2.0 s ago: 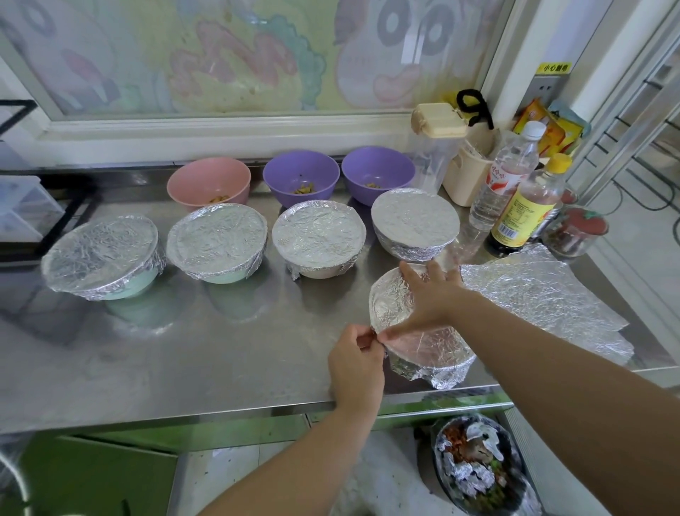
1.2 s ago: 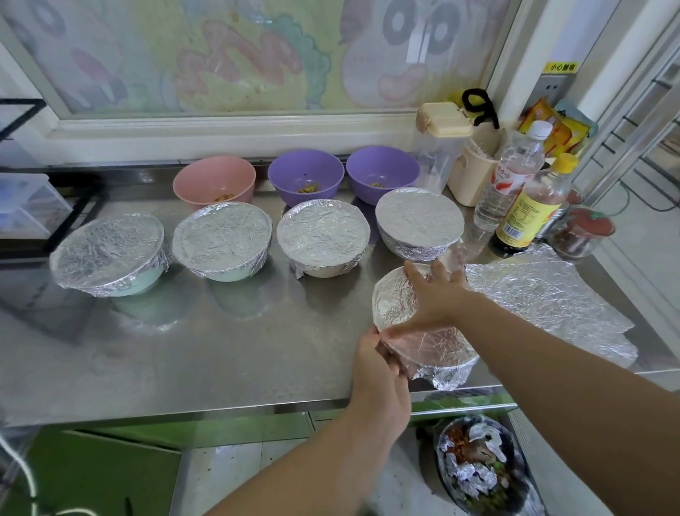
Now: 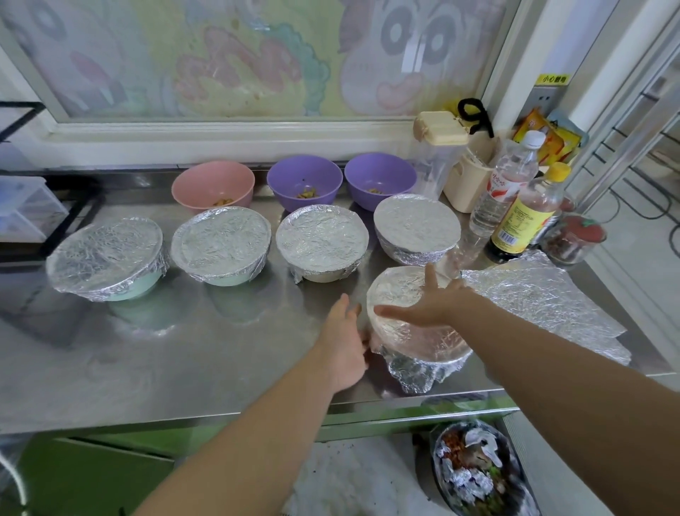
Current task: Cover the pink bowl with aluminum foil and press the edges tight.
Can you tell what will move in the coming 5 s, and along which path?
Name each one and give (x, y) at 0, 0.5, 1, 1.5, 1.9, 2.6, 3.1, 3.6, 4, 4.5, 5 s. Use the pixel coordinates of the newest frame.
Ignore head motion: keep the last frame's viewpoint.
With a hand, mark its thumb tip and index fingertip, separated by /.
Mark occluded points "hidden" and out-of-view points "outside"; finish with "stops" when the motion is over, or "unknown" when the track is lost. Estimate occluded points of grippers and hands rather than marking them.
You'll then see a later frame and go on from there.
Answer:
left hand: (357, 296)/(380, 304) (381, 360)/(374, 338) (383, 359)/(376, 350) (372, 353)/(373, 361) (390, 379)/(386, 337) (355, 338)/(349, 316) (367, 313)/(379, 313) (344, 309)/(348, 296) (378, 359)/(357, 323) (375, 368)/(366, 347) (364, 346)/(363, 341)
right hand: (378, 314)/(428, 263) (376, 341)/(397, 268) (371, 338)/(398, 268) (371, 339)/(398, 269) (369, 337)/(398, 269) (369, 336)/(399, 268) (367, 322)/(417, 271) (376, 342)/(392, 263) (372, 354)/(380, 271) stops

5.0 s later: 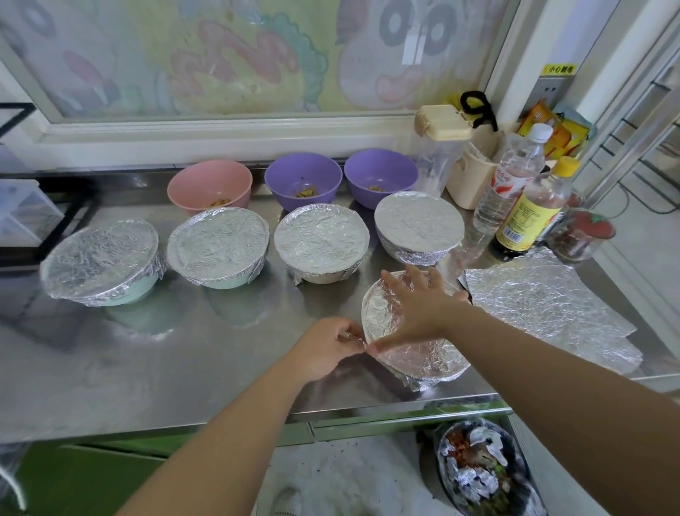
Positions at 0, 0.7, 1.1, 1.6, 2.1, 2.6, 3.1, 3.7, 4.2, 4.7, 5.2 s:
left hand: (366, 349)/(365, 344) (366, 346)/(367, 330) (364, 312)/(386, 306) (355, 296)/(382, 303) (365, 290)/(383, 303) (326, 281)/(341, 285) (349, 302)/(358, 315) (348, 320)/(355, 319) (376, 373)/(363, 347) (367, 366)/(366, 352) (364, 357)/(371, 367)
right hand: (370, 356)/(382, 272) (367, 354)/(383, 272) (367, 353)/(383, 271) (365, 353)/(382, 270) (364, 355)/(382, 271) (363, 340)/(389, 259) (366, 361)/(371, 273) (371, 353)/(380, 269) stops

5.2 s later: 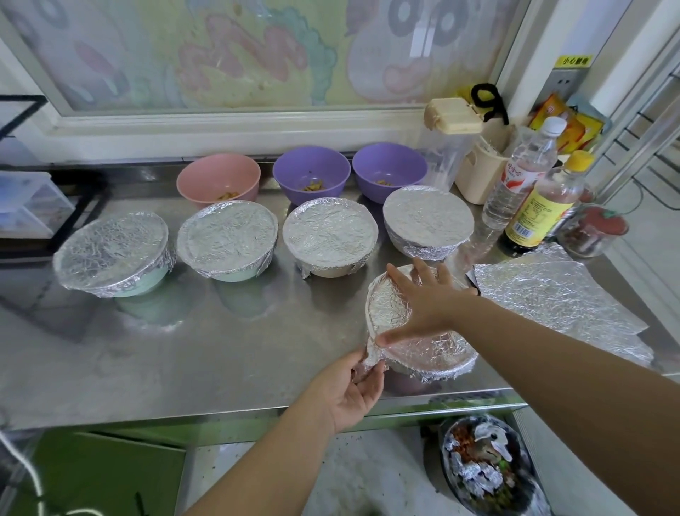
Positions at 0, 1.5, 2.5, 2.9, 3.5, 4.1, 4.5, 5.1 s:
left hand: (372, 350)/(379, 360) (402, 379)/(385, 354) (362, 319)/(401, 335) (369, 307)/(400, 304) (386, 283)/(402, 288) (348, 299)/(368, 295) (338, 284)/(354, 282) (374, 349)/(378, 317)
right hand: (377, 346)/(388, 265) (375, 347)/(388, 267) (370, 343)/(393, 266) (369, 343)/(392, 266) (366, 344)/(391, 267) (382, 319)/(422, 267) (398, 325)/(434, 260) (368, 344)/(390, 266)

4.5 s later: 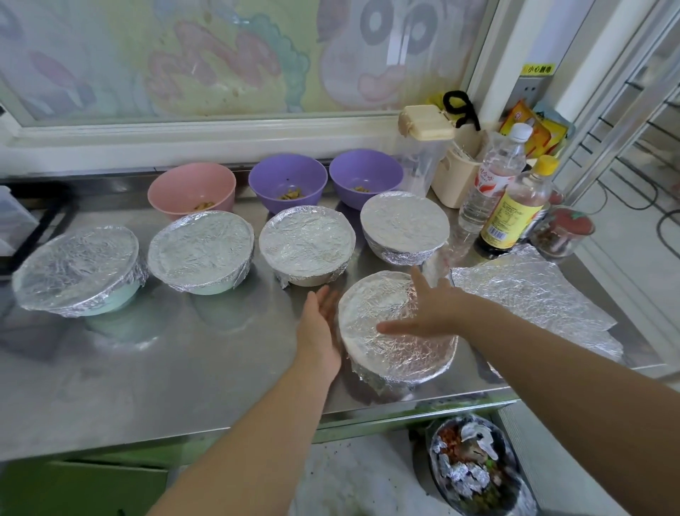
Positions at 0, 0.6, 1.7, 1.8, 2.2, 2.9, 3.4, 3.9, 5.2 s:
left hand: (316, 293)/(334, 290) (355, 358)/(357, 325) (355, 358)/(359, 359) (354, 359)/(359, 356) (355, 362)/(352, 361) (350, 374)/(360, 369) (342, 354)/(360, 356) (351, 314)/(365, 311) (352, 349)/(352, 346)
right hand: (377, 333)/(412, 266) (348, 353)/(369, 273) (347, 349)/(372, 273) (346, 350)/(371, 273) (346, 350)/(372, 274) (346, 349)/(373, 274) (341, 346)/(376, 274) (353, 324)/(406, 270) (364, 358)/(372, 274)

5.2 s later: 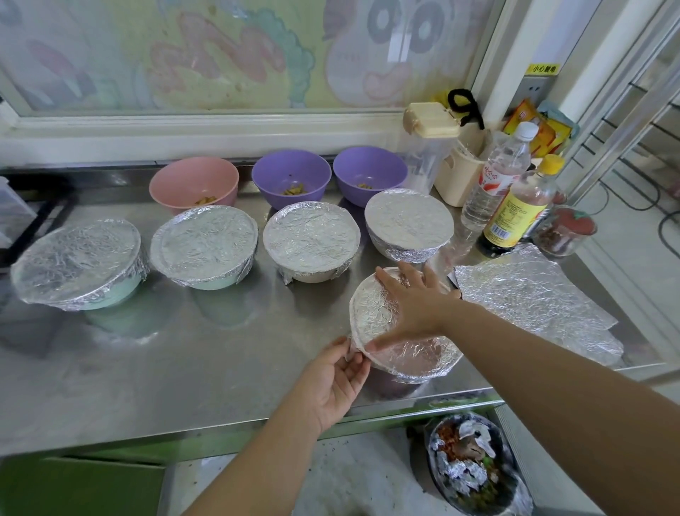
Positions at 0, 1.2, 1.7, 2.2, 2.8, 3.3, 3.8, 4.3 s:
left hand: (357, 346)/(357, 342) (365, 361)/(360, 350) (358, 360)/(360, 351) (355, 353)/(368, 349) (365, 323)/(377, 324) (331, 301)/(352, 325) (338, 277)/(355, 283) (348, 303)/(379, 307)
right hand: (370, 355)/(377, 270) (369, 355)/(377, 271) (369, 356)/(377, 271) (366, 354)/(377, 271) (363, 354)/(376, 271) (360, 353)/(378, 271) (354, 329)/(400, 267) (351, 338)/(377, 268)

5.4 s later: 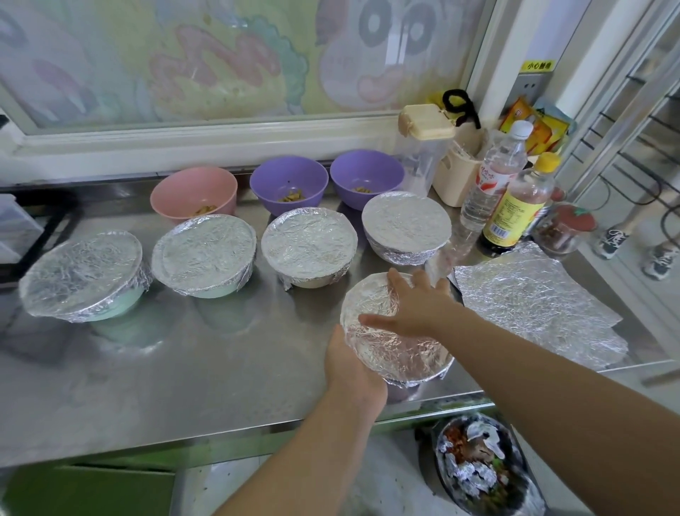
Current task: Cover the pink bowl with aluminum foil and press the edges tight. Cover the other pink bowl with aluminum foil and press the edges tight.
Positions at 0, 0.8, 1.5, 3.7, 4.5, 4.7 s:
foil-covered pink bowl: (397, 332) (405, 326) (158, 118) (92, 203) (86, 203) (86, 203)
pink bowl with food pieces: (193, 195) (193, 195) (193, 195) (201, 193) (300, 201) (364, 264)
left hand: (360, 324)/(379, 314) (351, 298)/(366, 289) (108, 126)/(110, 118) (67, 209)/(59, 202) (263, 220)/(275, 219) (318, 269)/(327, 271)
right hand: (357, 319)/(391, 269) (447, 344)/(434, 339) (209, 88)/(236, 110) (232, 212)/(238, 213) (366, 191)/(360, 187) (459, 245)/(467, 247)

